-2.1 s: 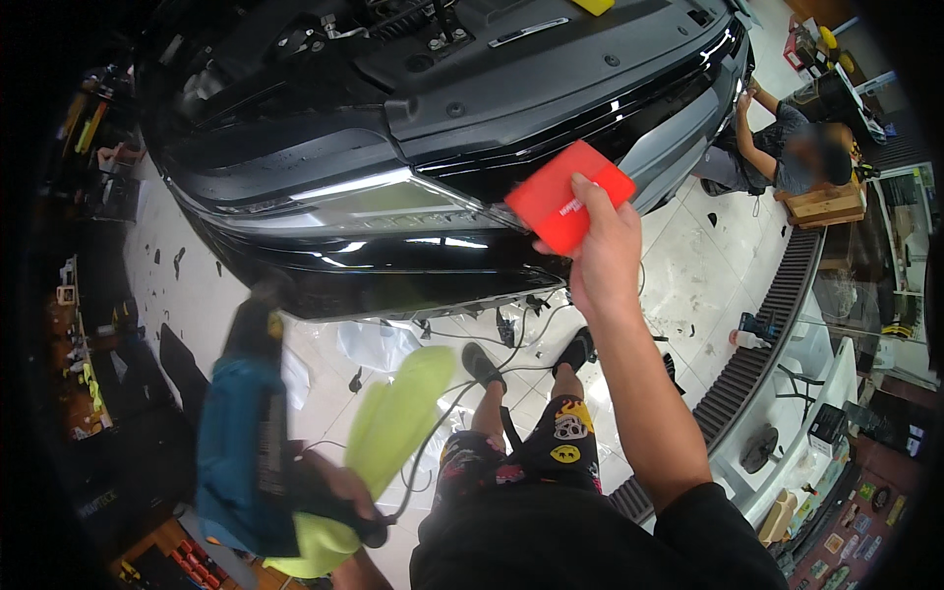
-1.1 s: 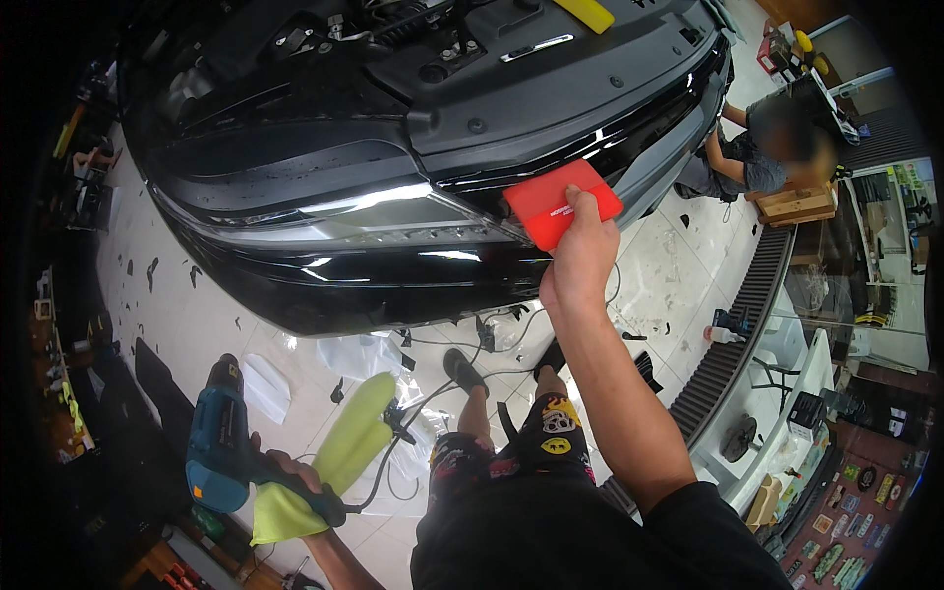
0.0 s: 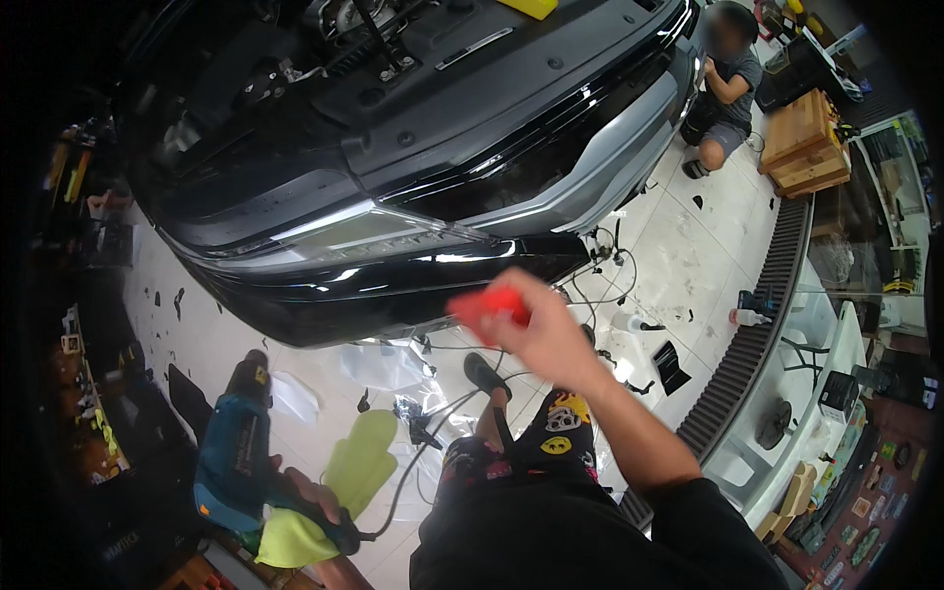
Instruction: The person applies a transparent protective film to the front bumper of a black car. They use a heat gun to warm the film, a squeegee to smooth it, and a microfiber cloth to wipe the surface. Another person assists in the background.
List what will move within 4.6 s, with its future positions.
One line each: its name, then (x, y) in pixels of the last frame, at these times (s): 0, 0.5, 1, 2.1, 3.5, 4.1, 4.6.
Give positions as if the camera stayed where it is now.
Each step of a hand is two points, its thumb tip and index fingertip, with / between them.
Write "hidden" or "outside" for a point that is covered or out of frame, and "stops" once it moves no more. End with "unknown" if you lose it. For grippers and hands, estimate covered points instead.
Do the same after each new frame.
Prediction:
teal heat gun: (236, 447) (345, 425) (337, 454) (182, 514) (164, 536) (194, 508) (233, 443)
yellow-green microfiber cloth: (342, 484) (411, 529) (446, 536) (568, 350) (572, 297) (574, 315) (592, 236)
red squeegee: (488, 310) (438, 443) (480, 455) (290, 499) (253, 504) (286, 472) (329, 439)
left hand: (264, 490)/(274, 454) (378, 463)/(406, 432) (397, 483)/(401, 455) (260, 581)/(230, 501) (243, 566)/(202, 509) (268, 523)/(235, 484) (302, 475)/(279, 437)
right hand: (486, 324)/(486, 307) (456, 450)/(451, 436) (510, 485)/(486, 432) (648, 316)/(620, 309) (622, 290)/(605, 276) (586, 321)/(573, 298) (626, 202)/(623, 195)

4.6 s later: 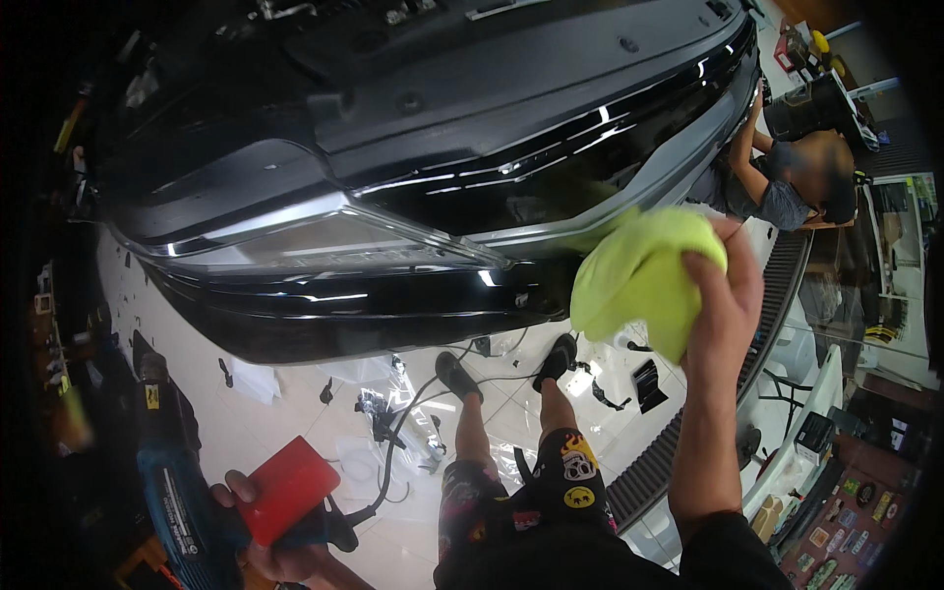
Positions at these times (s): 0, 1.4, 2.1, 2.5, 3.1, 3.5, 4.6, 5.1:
teal heat gun: (177, 494) (256, 540) (230, 551) (313, 565) outside (317, 541) (307, 542) hidden
yellow-green microfiber cloth: (642, 280) (481, 568) (403, 576) (459, 574) outside (477, 576) (488, 504) (535, 460)
red squeegee: (286, 490) (411, 527) (348, 563) (405, 564) outside (622, 403) (633, 7) outside
left hand: (259, 535)/(228, 484) (370, 546)/(325, 527) (311, 579)/(283, 551) (371, 577)/(357, 558) outside (402, 570)/(374, 536) (371, 534)/(360, 534) (440, 438)/(430, 438)
right hand: (693, 246)/(688, 235) (496, 566)/(472, 544) (569, 474)/(567, 469) (613, 436)/(613, 434) outside (622, 426)/(613, 386) (655, 5)/(659, 4) (631, 4)/outside

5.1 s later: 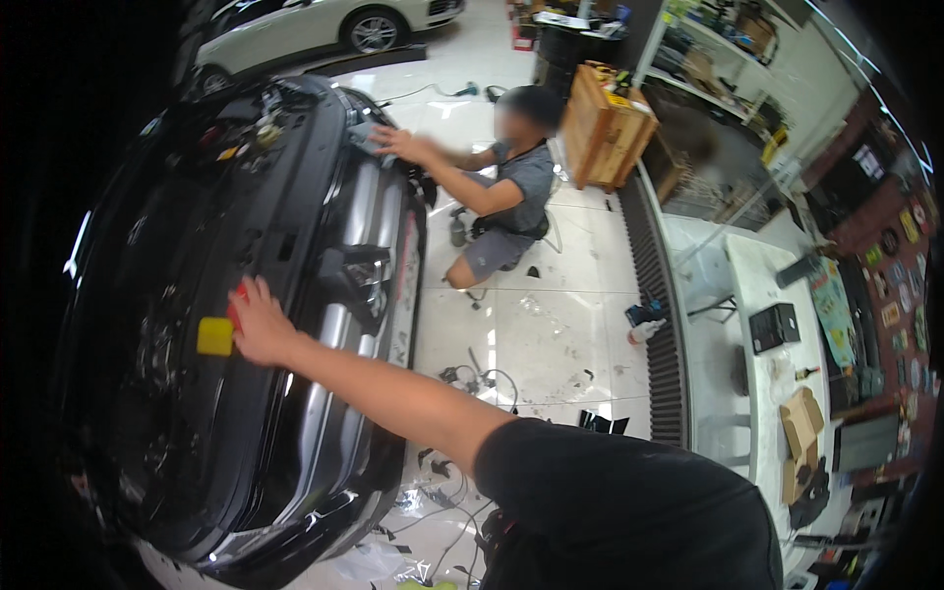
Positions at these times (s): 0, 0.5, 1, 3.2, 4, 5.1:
yellow-green microfiber cloth: (431, 586) hidden hidden outside outside outside
white squeegee with red edge: hidden hidden hidden (416, 414) (260, 452) (242, 477)
left hand: outside (371, 420)/(369, 420) (486, 228)/(480, 235) outside outside outside
right hand: (244, 341)/(239, 294) (512, 378)/(502, 371) (616, 148)/(618, 151) (407, 412)/(399, 406) (244, 450)/(248, 440) (232, 480)/(230, 466)

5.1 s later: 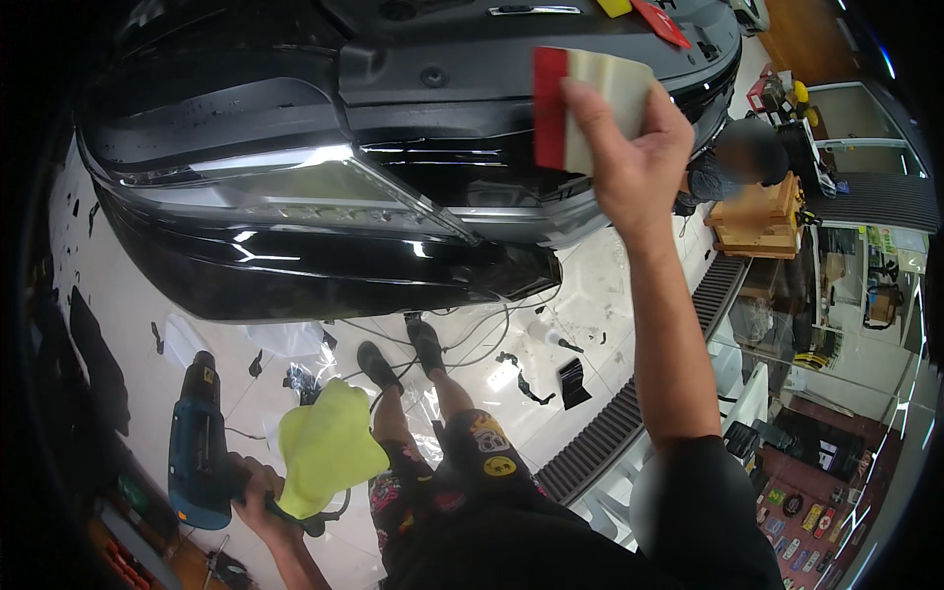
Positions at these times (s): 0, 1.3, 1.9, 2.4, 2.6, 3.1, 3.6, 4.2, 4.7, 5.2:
teal heat gun: (199, 450) (246, 471) (244, 471) (244, 469) (244, 468) (268, 478) (256, 463) (267, 481) (403, 458) (501, 462)
yellow-green microfiber cloth: (329, 447) (367, 454) (361, 455) (363, 455) (363, 455) (384, 475) (374, 480) (378, 514) (387, 496) (400, 472)
white squeegee with red edge: (590, 111) (539, 121) (544, 137) (540, 134) (538, 152) (550, 187) (552, 180) (588, 170) (599, 334) (621, 343)
left hand: (260, 475)/(238, 453) (311, 486)/(289, 473) (310, 488)/(285, 472) (309, 487)/(285, 471) (311, 486)/(286, 468) (344, 510)/(314, 484) (333, 505)/(307, 475) (345, 559)/(321, 494) (401, 559)/(391, 503) (486, 557)/(483, 470)
right hand: (562, 89)/(568, 75) (543, 129)/(524, 99) (555, 142)/(539, 117) (549, 145)/(535, 121) (562, 157)/(551, 141) (560, 217)/(532, 177) (562, 207)/(538, 165) (600, 200)/(582, 154) (598, 355)/(599, 331) (622, 347)/(623, 332)

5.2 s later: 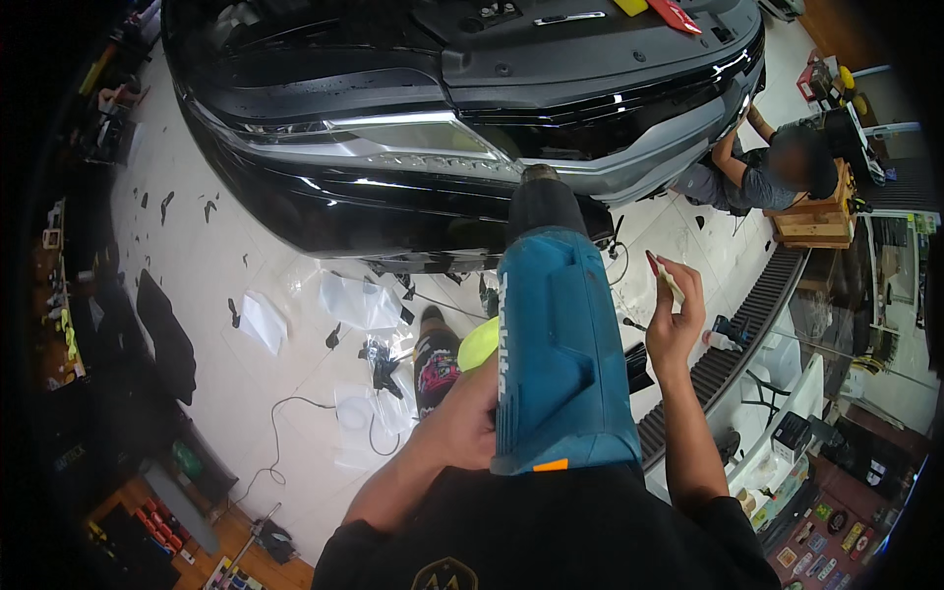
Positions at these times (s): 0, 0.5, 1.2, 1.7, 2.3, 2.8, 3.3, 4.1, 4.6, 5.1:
teal heat gun: (561, 339) (555, 307) (578, 284) (577, 293) (520, 312) (508, 298) (443, 302) (488, 290) (493, 302) (213, 349)
yellow-green microfiber cloth: (479, 345) (455, 302) (490, 282) (498, 298) (447, 322) (476, 339) (503, 354) (533, 355) (551, 355) (356, 373)
white squeegee with red edge: (664, 276) (662, 292) (682, 286) (677, 213) (587, 139) (604, 141) (562, 148) (637, 270) (618, 208) (573, 153)
left hand: (543, 432)/(546, 351) (505, 394)/(526, 323) (540, 367)/(555, 292) (556, 379)/(557, 299) (512, 412)/(518, 342) (490, 405)/(498, 332) (446, 410)/(449, 333) (458, 392)/(473, 327) (456, 387)/(463, 316) (267, 405)/(258, 354)
right hand: (665, 281)/(664, 264) (660, 294)/(661, 274) (681, 285)/(682, 269) (682, 229)/(678, 200) (599, 165)/(571, 133) (624, 166)/(613, 136) (572, 170)/(556, 146) (652, 253)/(632, 232) (633, 192)/(623, 182) (595, 136)/(599, 141)

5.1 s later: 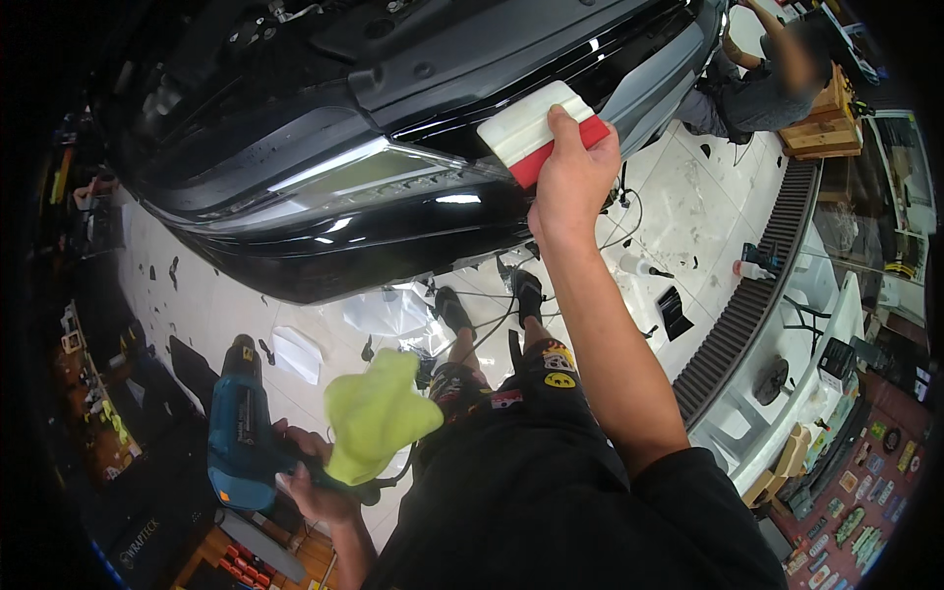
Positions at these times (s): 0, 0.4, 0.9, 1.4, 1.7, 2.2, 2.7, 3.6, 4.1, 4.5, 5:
teal heat gun: (240, 431) (242, 423) (246, 421) (238, 413) (229, 409) (220, 399) (215, 406) (254, 387) (251, 383) (244, 386) (416, 402)
yellow-green microfiber cloth: (378, 414) (383, 408) (378, 419) (354, 423) (337, 423) (319, 418) (321, 425) (327, 417) (317, 407) (312, 409) (341, 386)
white squeegee with red edge: (540, 133) (536, 127) (507, 151) (511, 140) (513, 155) (499, 148) (501, 151) (475, 144) (470, 134) (529, 115) (581, 197)
left hand: (302, 468)/(282, 420) (302, 459)/(284, 410) (311, 467)/(291, 410) (296, 463)/(282, 407) (286, 461)/(271, 404) (275, 454)/(262, 396) (274, 463)/(258, 399) (304, 455)/(297, 387) (297, 450)/(291, 383) (293, 452)/(284, 384) (396, 495)/(403, 409)
right hand: (560, 107)/(567, 110) (565, 102)/(562, 112) (538, 125)/(536, 132) (538, 121)/(539, 131) (541, 136)/(536, 140) (526, 128)/(525, 134) (536, 136)/(529, 141) (511, 164)/(464, 134) (516, 148)/(465, 121) (566, 141)/(519, 106) (591, 213)/(578, 187)

